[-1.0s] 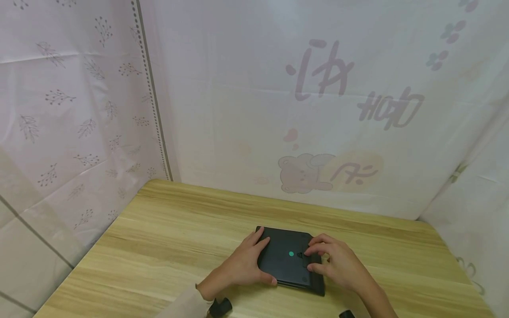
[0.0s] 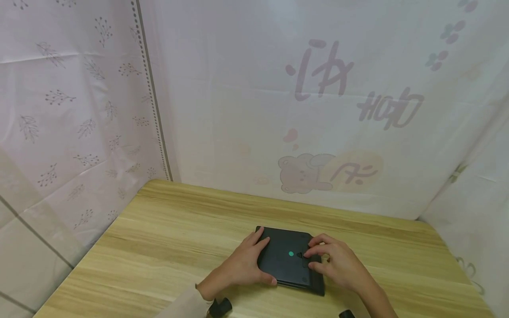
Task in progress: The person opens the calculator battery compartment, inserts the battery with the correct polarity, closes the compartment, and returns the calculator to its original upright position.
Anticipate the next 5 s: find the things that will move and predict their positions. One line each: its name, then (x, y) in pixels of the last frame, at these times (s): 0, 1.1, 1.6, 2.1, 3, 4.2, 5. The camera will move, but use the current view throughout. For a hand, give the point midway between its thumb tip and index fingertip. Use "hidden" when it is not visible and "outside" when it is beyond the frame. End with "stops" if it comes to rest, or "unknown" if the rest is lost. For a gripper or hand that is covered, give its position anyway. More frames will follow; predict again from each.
right hand: (313, 263) (315, 262) (315, 262) (315, 261) (318, 250) (321, 246) (323, 245)

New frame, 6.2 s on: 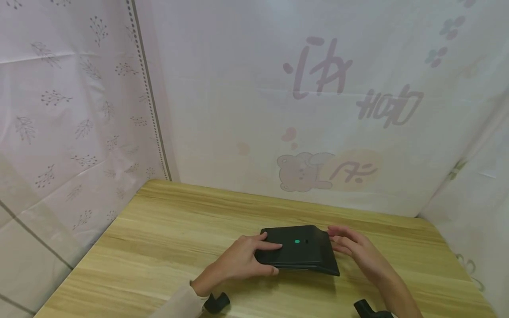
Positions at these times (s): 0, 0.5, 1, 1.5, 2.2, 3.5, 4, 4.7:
black desktop calculator: (296, 249) (299, 239) (294, 232) (298, 227) (295, 223) (289, 229) (286, 233) (284, 237)
left hand: (290, 259) (290, 247) (288, 238) (285, 232) (281, 225) (270, 226) (268, 233) (266, 236)
right hand: (339, 231) (345, 226) (349, 222) (350, 219) (332, 223) (330, 224) (326, 226) (323, 231)

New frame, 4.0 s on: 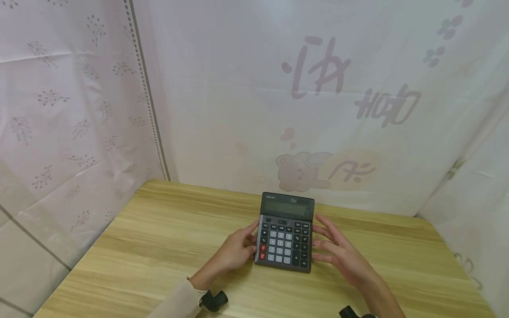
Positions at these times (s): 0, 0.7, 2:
right hand: (325, 226) (322, 231) (318, 239)

